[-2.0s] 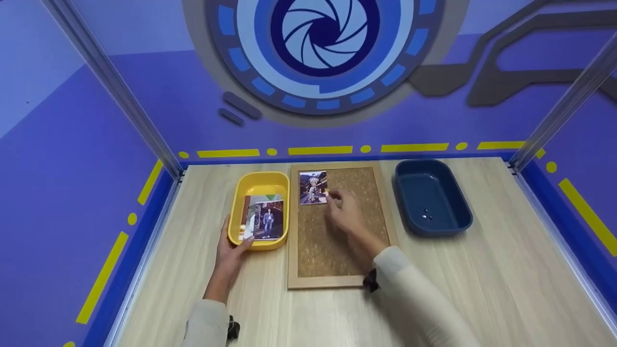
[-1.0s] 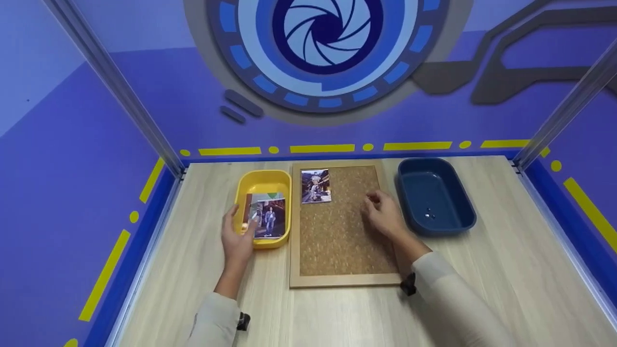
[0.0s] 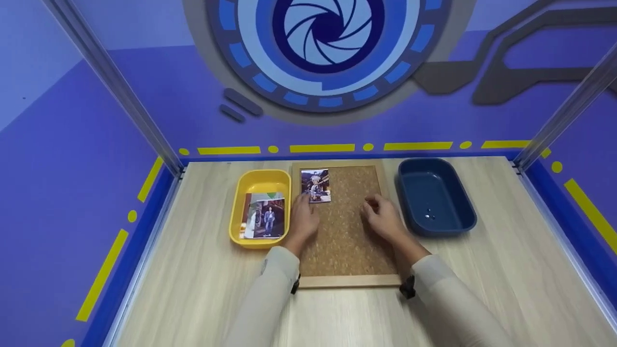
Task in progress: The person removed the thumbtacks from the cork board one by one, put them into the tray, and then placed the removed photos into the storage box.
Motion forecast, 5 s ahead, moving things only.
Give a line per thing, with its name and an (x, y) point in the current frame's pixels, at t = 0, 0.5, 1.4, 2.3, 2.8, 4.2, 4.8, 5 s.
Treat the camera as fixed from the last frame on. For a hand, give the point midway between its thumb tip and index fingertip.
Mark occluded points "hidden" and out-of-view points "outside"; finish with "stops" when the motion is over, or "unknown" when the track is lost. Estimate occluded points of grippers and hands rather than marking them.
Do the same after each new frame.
right hand: (367, 205) (360, 204) (336, 197) (327, 186) (327, 184) (320, 177) stops

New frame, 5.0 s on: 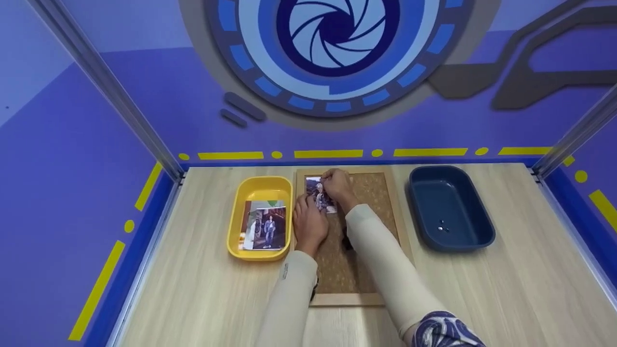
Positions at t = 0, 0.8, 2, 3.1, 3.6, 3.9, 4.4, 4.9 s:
small metal thumbtack: (321, 179) (321, 179) (325, 185) (342, 214) (354, 218) (367, 216) (414, 209) (452, 206)
right hand: (326, 183) (326, 184) (330, 189) (348, 220) (358, 225) (371, 223) (417, 213) (454, 211)

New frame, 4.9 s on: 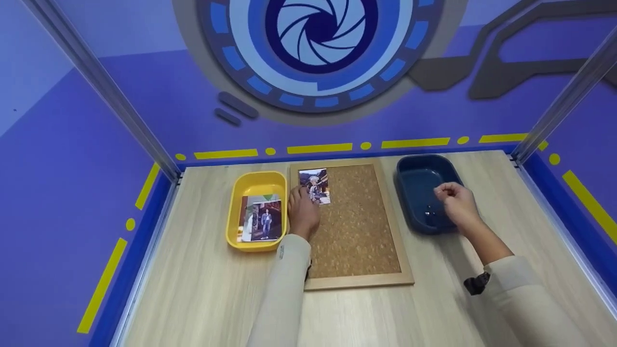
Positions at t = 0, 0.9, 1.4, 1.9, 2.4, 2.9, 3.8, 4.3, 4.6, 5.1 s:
small metal thumbtack: (436, 190) (436, 201) (430, 209) stops
right hand: (438, 194) (441, 204) (440, 210) (439, 204) (410, 190) (364, 198) (332, 203) (330, 201) (332, 199) (331, 196)

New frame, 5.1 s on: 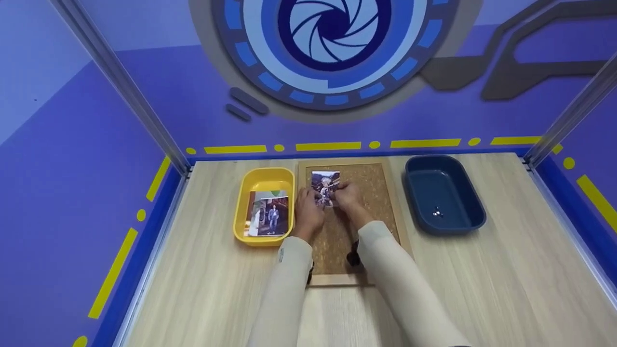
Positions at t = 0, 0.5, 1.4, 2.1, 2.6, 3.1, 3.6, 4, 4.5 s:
left hand: (324, 204) (323, 206) (323, 212) (248, 227) stops

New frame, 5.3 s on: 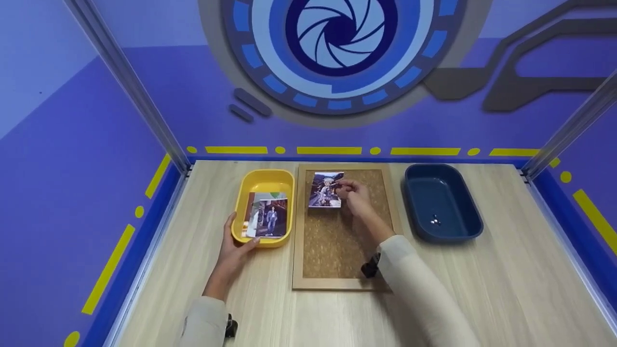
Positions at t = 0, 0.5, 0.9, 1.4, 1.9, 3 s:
photo of a person in a light outfit: (326, 190) (318, 192) (307, 195) (291, 198) (286, 202) (285, 202)
right hand: (341, 191) (334, 193) (323, 195) (307, 199) (302, 201) (301, 203)

